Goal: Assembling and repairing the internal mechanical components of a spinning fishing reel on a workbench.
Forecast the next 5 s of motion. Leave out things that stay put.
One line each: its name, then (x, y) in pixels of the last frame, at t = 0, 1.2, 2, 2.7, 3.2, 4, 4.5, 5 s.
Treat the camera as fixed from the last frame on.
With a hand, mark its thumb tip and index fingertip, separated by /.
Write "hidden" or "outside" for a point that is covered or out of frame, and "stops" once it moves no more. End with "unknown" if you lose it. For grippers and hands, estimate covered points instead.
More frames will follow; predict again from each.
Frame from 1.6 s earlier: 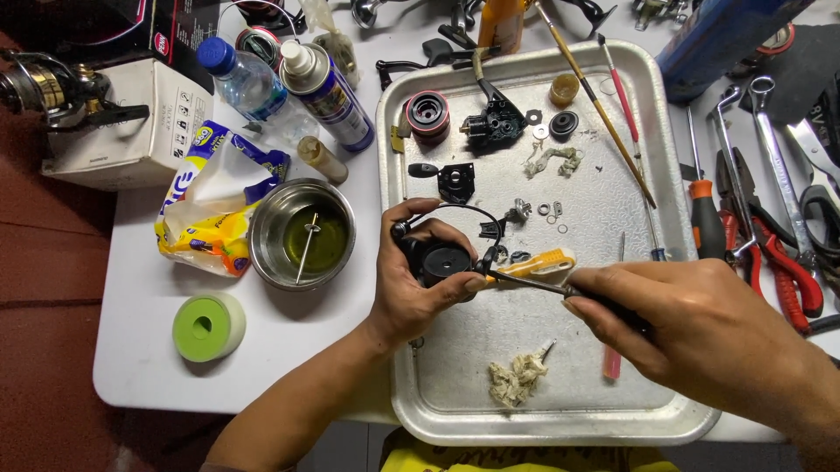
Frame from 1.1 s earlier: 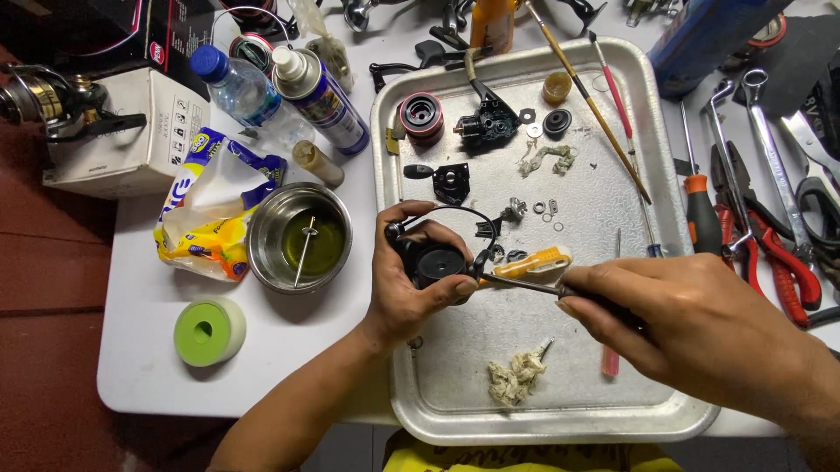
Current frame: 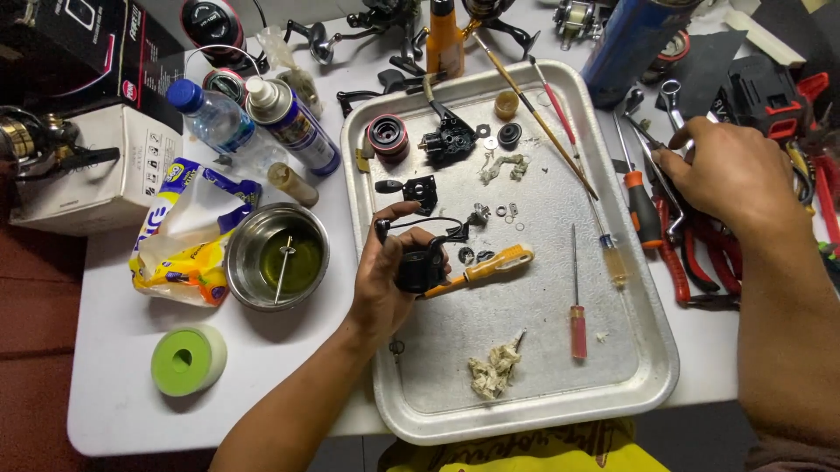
black reel rotor with bail wire: (420, 265) (384, 277) (438, 331) (440, 333) (445, 339) (411, 311) (432, 339) (429, 343)
orange screwdriver: (483, 270) (495, 251) (486, 270) (480, 278) (479, 276) (416, 241) (450, 276) (493, 221)
left hand: (394, 243)/(413, 208) (338, 221)/(392, 216) (444, 261)/(480, 243) (440, 267)/(478, 264) (464, 280)/(482, 240) (388, 232)/(431, 223) (445, 260)/(470, 284) (457, 280)/(467, 302)
right hand: (656, 153)/(687, 141) (524, 267)/(528, 255) (513, 281)/(495, 274) (504, 299)/(506, 297) (484, 297)/(473, 277) (483, 263)/(476, 240) (478, 252)/(457, 248) (519, 195)/(514, 192)

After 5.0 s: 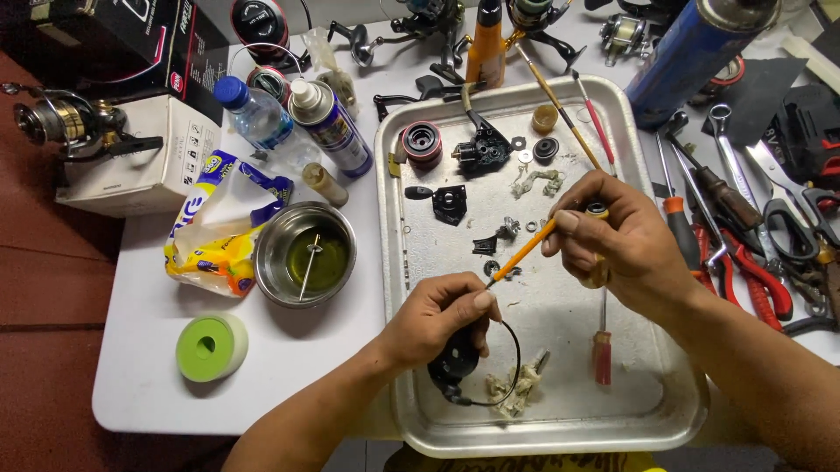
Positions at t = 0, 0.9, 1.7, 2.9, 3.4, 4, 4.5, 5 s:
black reel rotor with bail wire: (455, 357) (430, 306) (445, 320) (475, 300) (412, 267) stops
orange screwdriver: (535, 241) (491, 251) (516, 280) (504, 254) (501, 290) (505, 298) stops
left hand: (489, 295)/(497, 318) (412, 240)/(437, 224) (443, 259)/(466, 248) (466, 284)/(434, 206) (391, 218)/(385, 191) (379, 214)/(380, 194) stops
right hand: (562, 216)/(555, 211) (522, 282)/(498, 246) (530, 300)/(484, 241) (521, 276)/(486, 240) (533, 321)/(499, 286) (530, 327)/(499, 295) (529, 330)/(503, 295) (536, 332)/(510, 294)

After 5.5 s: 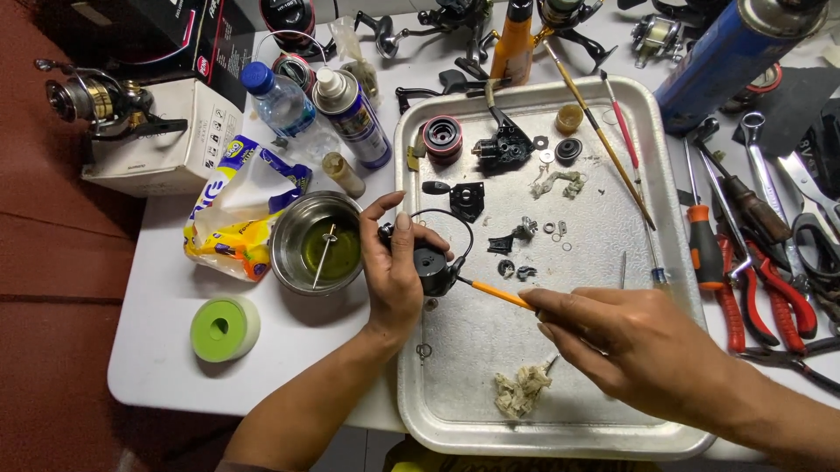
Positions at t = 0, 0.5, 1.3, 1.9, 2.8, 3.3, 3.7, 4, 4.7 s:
black reel rotor with bail wire: (432, 266) (426, 266) (469, 322) (468, 315) (483, 331) (491, 344) (452, 305) (483, 328) (488, 325)
orange screwdriver: (525, 304) (567, 305) (585, 272) (551, 284) (556, 316) (577, 305) (594, 295) (578, 306) (552, 310)
crumpled dirty rag: (521, 391) (521, 391) (530, 301) (497, 276) (523, 306) (533, 333) (475, 262) (523, 289) (529, 297)
left hand: (403, 219)/(402, 200) (405, 214)/(424, 209) (505, 305)/(511, 260) (488, 278)/(493, 266) (502, 313)/(520, 298) (489, 337)/(519, 324) (458, 277)/(465, 266) (507, 299)/(513, 279) (502, 313)/(525, 297)
right hand: (546, 336)/(519, 296) (557, 351)/(555, 333) (563, 304)/(555, 303) (558, 301)/(544, 297) (549, 316)/(562, 311) (555, 340)/(592, 359) (596, 309)/(617, 331) (574, 320)/(603, 336) (551, 324)/(573, 327)

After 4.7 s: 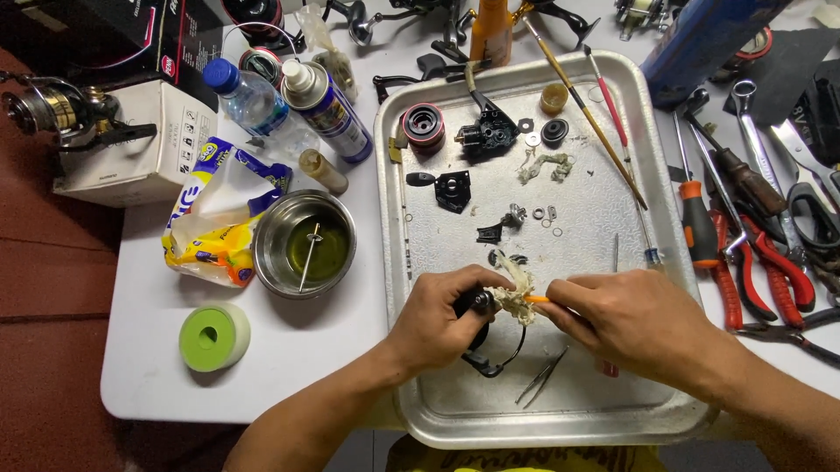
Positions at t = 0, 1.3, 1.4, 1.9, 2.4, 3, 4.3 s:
black reel rotor with bail wire: (476, 321) (443, 279) (445, 278) (460, 277) stops
orange screwdriver: (543, 300) (583, 278) (573, 271) (530, 307) (536, 310) stops
crumpled dirty rag: (513, 294) (556, 341) stops
left hand: (490, 307)/(513, 290) (423, 218)/(451, 222) (426, 218)/(447, 223) (456, 239)/(447, 220) (458, 241)/(449, 221) (462, 243)/(446, 222) (464, 247)/(442, 221)
right hand: (542, 315)/(566, 316) (572, 306)/(564, 274) (578, 299)/(573, 291) (542, 326)/(513, 301) (541, 329)/(554, 342) (541, 328)/(544, 339) (541, 327)/(539, 334)

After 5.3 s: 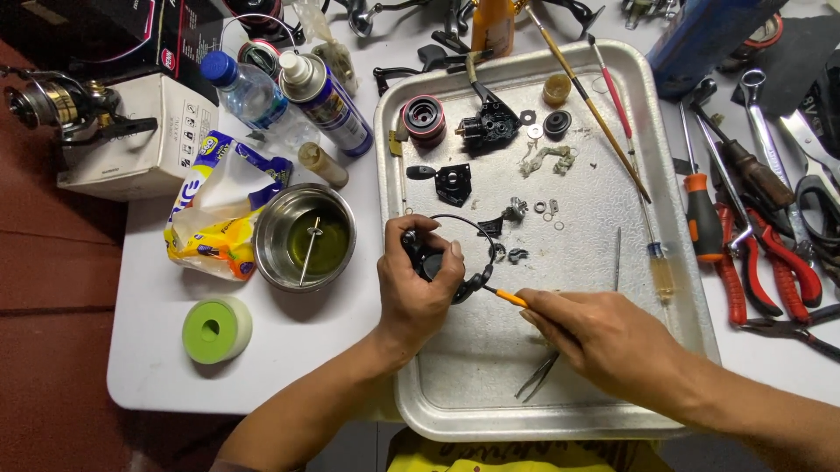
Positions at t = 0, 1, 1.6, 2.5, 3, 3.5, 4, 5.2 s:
black reel rotor with bail wire: (438, 265) (439, 269) (441, 266) (451, 256) (463, 259) (455, 262) (455, 255) (434, 247)
orange screwdriver: (521, 303) (518, 303) (519, 299) (532, 281) (537, 284) (530, 284) (541, 277) (536, 282)
left hand: (456, 248)/(433, 230) (456, 253)/(440, 236) (454, 247)/(436, 233) (483, 245)/(445, 217) (502, 281)/(435, 175) (493, 278)/(441, 184) (495, 275)/(438, 182) (470, 263)/(406, 175)
right hand: (527, 321)/(511, 301) (530, 326)/(523, 295) (516, 322)/(547, 321) (531, 296)/(536, 250) (556, 312)/(524, 268) (547, 309)/(521, 265) (547, 288)/(534, 243) (564, 320)/(533, 280)

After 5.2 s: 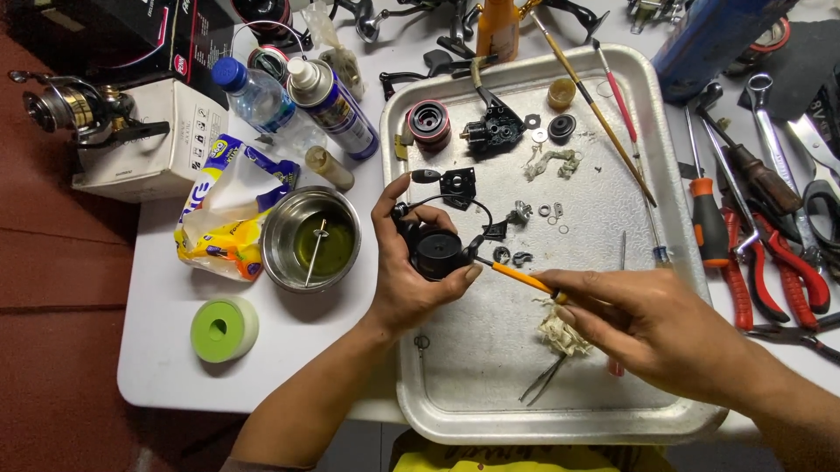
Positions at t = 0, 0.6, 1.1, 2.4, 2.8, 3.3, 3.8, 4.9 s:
orange screwdriver: (538, 285) (536, 282) (550, 280) (531, 270) (555, 283) (542, 265) (551, 285) (541, 274)
left hand: (473, 265)/(410, 179) (478, 269)/(411, 183) (474, 262)/(409, 179) (476, 263)/(415, 179) (478, 261)/(413, 178) (475, 262)/(408, 180) (486, 277)/(429, 188) (459, 261)/(401, 173)
right hand: (566, 323)/(536, 283) (566, 319)/(538, 276) (572, 316)/(548, 249) (571, 299)/(535, 265) (583, 318)/(546, 243) (571, 272)/(537, 259) (584, 300)/(551, 260) (574, 298)/(551, 271)

